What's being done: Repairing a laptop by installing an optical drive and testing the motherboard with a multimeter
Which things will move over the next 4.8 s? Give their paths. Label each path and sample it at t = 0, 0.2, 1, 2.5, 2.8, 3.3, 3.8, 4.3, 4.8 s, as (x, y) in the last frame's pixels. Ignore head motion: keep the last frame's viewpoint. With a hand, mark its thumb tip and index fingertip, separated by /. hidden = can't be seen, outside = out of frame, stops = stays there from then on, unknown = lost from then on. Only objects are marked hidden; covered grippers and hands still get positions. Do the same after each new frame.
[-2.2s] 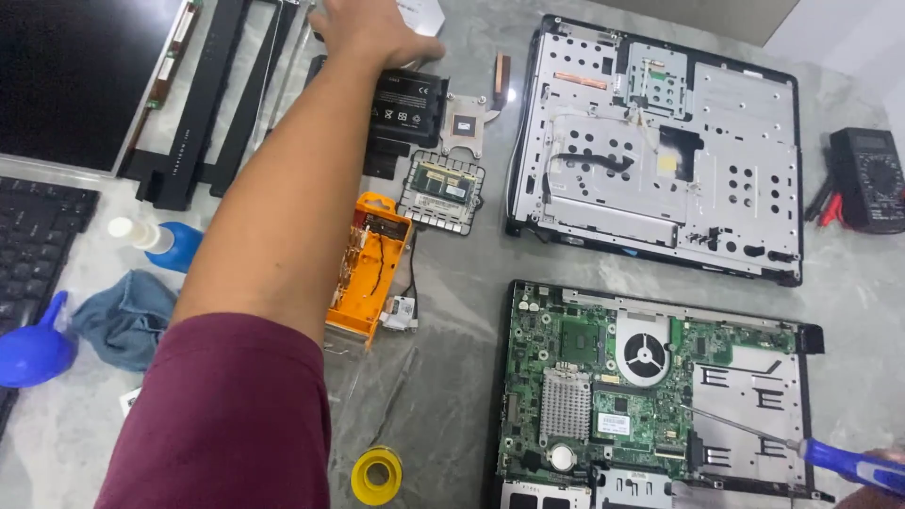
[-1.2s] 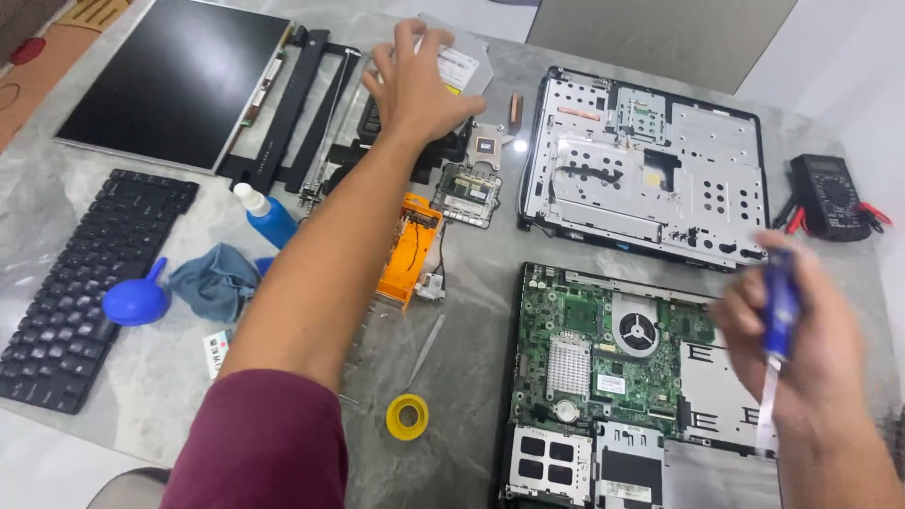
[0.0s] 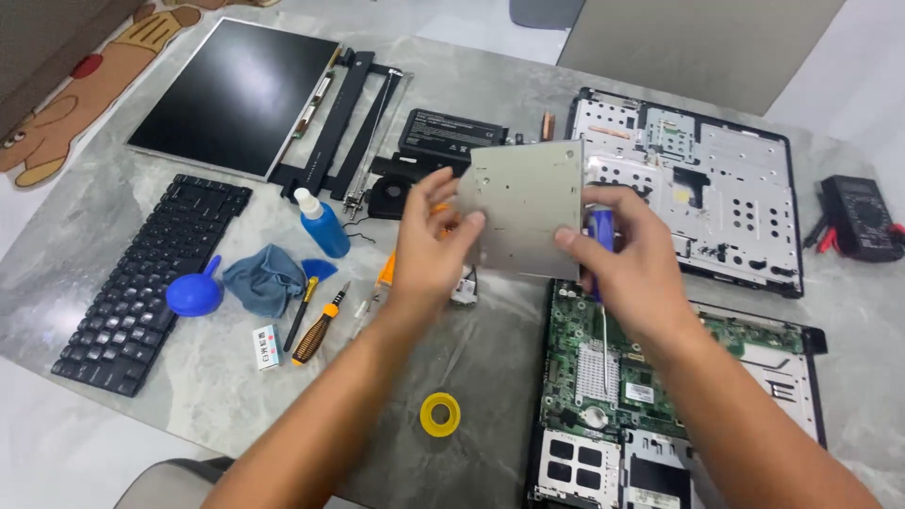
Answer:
silver optical drive: (523, 208) (555, 238) (736, 341) (775, 403) (770, 401) (777, 399) (771, 396) stops
blue-handled screwdriver: (602, 262) (649, 304) (898, 465) (830, 419) (832, 416) (859, 452) (850, 450) stops
left hand: (481, 215)/(453, 174) (542, 248)/(514, 198) (699, 361)/(709, 349) (723, 443)/(724, 347) (720, 440)/(726, 349) stops
right hand: (560, 236)/(576, 200) (597, 288)/(609, 252) (840, 424)/(888, 367) (826, 478)/(774, 369) (812, 469)/(773, 365) (816, 443)/(864, 397) (811, 435)/(845, 404) (810, 437)/(842, 403) (811, 444)/(858, 407)

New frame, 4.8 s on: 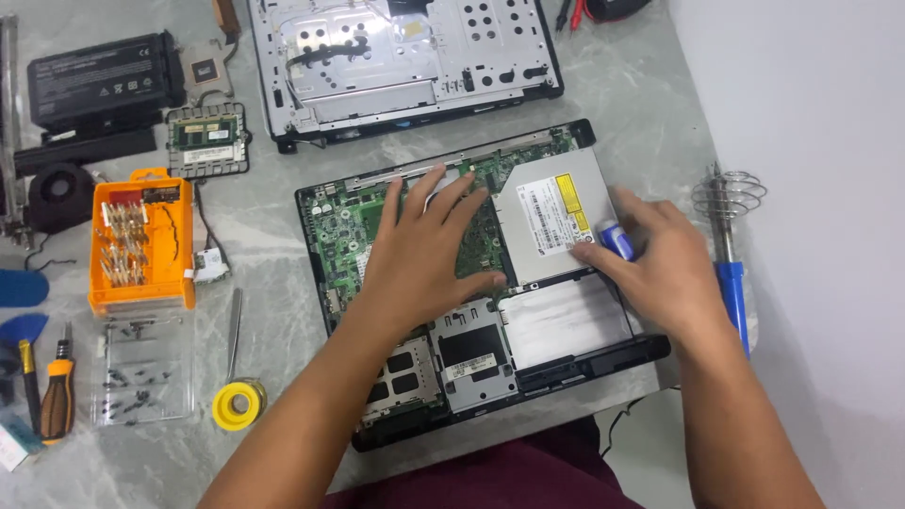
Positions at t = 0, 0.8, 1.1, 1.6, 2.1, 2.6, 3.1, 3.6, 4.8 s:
blue-handled screwdriver: (615, 242) (452, 267) (289, 356) (170, 404) (174, 397) (250, 379) (340, 355) (416, 325) (574, 219)
small screw: hidden hidden hidden hidden hidden (125, 404) (231, 362) (310, 335) (502, 246)
left hand: (504, 282)/(483, 191) (187, 436)/(196, 429) (28, 465)/(19, 468) (25, 452)/(25, 452) (60, 439)/(49, 429) (138, 402)/(123, 387) (232, 357)/(221, 355) (306, 333)/(298, 328) (525, 339)/(512, 267)
right hand: (578, 250)/(615, 190) (508, 242)/(498, 218) (334, 362)/(330, 338) (202, 413)/(191, 406) (210, 408)/(202, 401) (289, 386)/(291, 375) (380, 368)/(392, 355) (452, 324)/(469, 305) (566, 205)/(623, 182)

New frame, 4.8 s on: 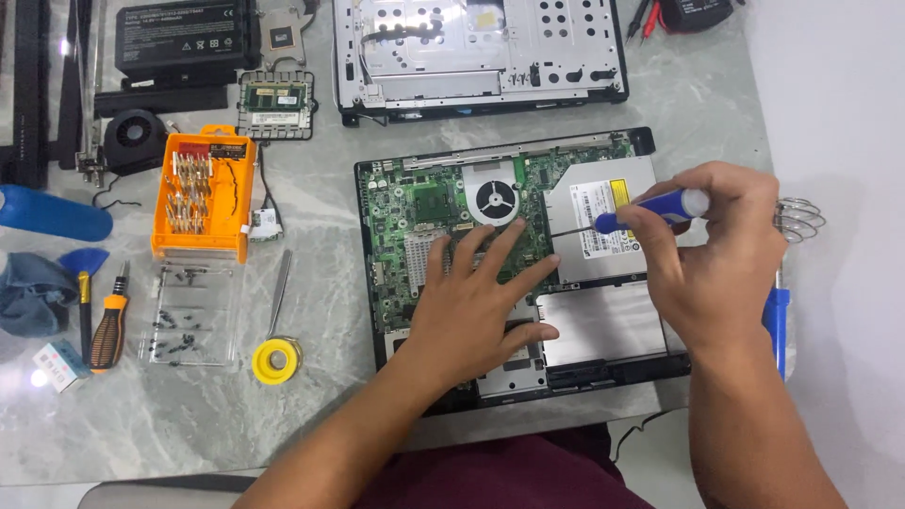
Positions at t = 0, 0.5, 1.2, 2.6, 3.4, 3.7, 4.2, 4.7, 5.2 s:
blue-handled screwdriver: (629, 216) (617, 211) (597, 204) (602, 209) (599, 206) (595, 207) (605, 216) (598, 210) (597, 214)
right hand: (622, 202)/(685, 185) (606, 199)/(666, 174) (623, 196)/(628, 155) (633, 197)/(655, 192) (597, 201)/(644, 184) (629, 203)/(637, 176) (626, 198)/(658, 193) (645, 197)/(642, 193) (624, 207)/(643, 204)

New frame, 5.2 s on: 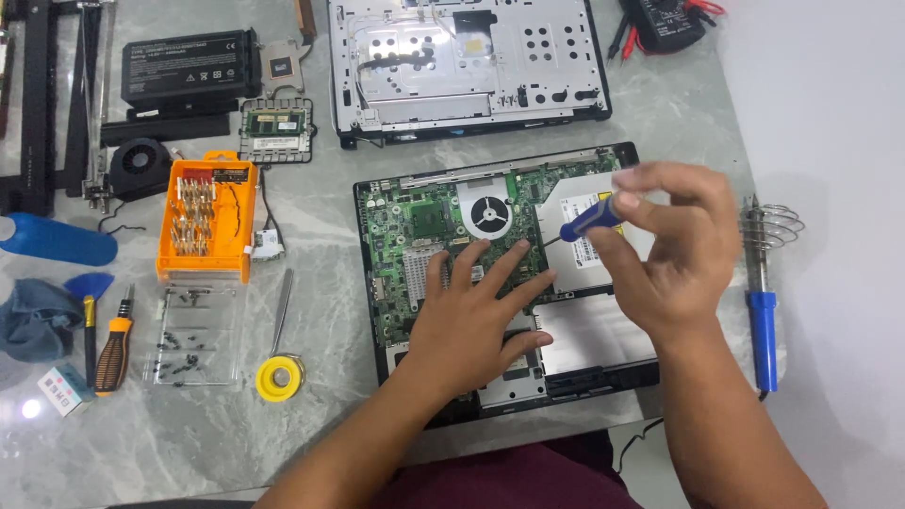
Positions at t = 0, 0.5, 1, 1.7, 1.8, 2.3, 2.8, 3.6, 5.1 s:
right hand: (608, 216)/(626, 213) (604, 219)/(620, 206) (606, 221)/(620, 212) (622, 213)/(617, 210) (604, 215)/(624, 215) (607, 233)/(620, 215) (615, 220)/(632, 218) (601, 221)/(638, 213) (591, 225)/(633, 217)

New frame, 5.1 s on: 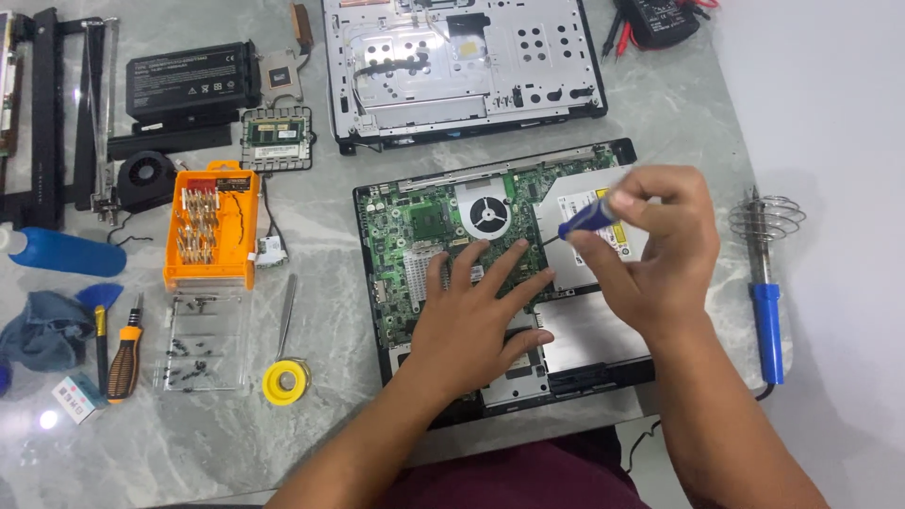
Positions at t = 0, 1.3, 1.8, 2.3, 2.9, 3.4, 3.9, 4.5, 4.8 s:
blue-handled screwdriver: (583, 222) (574, 221) (556, 240) (486, 255) (339, 310) (334, 290) stops
metal tweezers: (287, 314) (287, 314) (287, 314) (287, 314) (287, 314) (287, 324) (285, 325) (356, 321) (467, 288)
small screw: (543, 245) (523, 255) hidden hidden hidden hidden hidden hidden hidden
left hand: (551, 338)/(550, 272) (383, 339)/(386, 326) (384, 353)/(381, 333) (325, 356)/(320, 350) (274, 397)/(242, 396) (273, 406)/(244, 414) (234, 411)/(207, 399) (289, 354)/(290, 344) (395, 362)/(375, 317)
right hand: (583, 221)/(621, 212) (573, 221)/(601, 204) (586, 230)/(633, 195) (494, 264)/(533, 244) (334, 369)/(330, 369) (280, 358)/(264, 345) (233, 362)/(230, 351) (337, 337)/(330, 329) (437, 308)/(430, 298)

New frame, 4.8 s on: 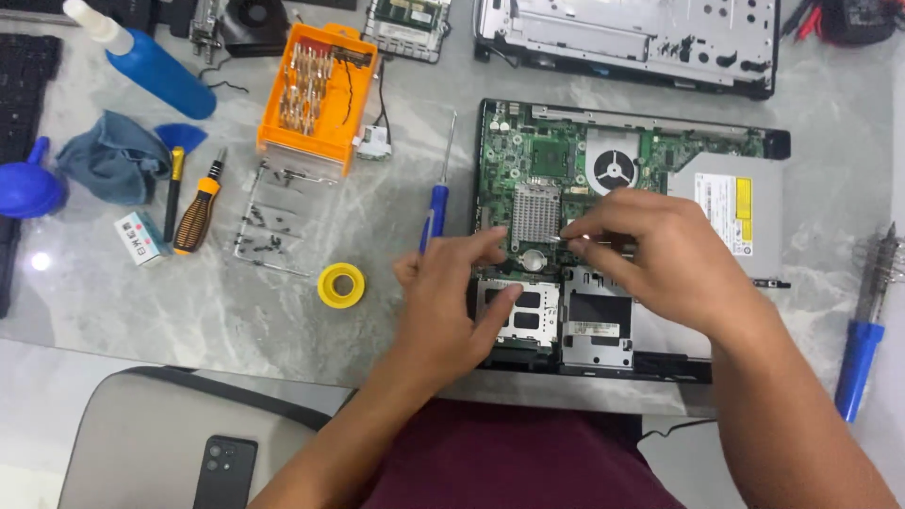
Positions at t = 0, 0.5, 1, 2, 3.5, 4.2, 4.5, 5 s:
metal tweezers: (584, 238) (559, 257) (558, 256) (554, 254) (541, 159) (400, 204) (403, 194) (403, 194)
left hand: (517, 290)/(506, 237) (523, 295)/(501, 219) (516, 294)/(480, 207) (512, 294)/(478, 214) (489, 296)/(486, 294) (503, 298)/(511, 292) (504, 287)/(509, 280) (531, 293)/(534, 286)
right hand: (572, 246)/(564, 234) (549, 261)/(542, 254) (549, 249)/(531, 260) (568, 260)/(549, 244) (556, 171)/(533, 173) (401, 193)/(409, 156) (434, 144)/(440, 103) outside

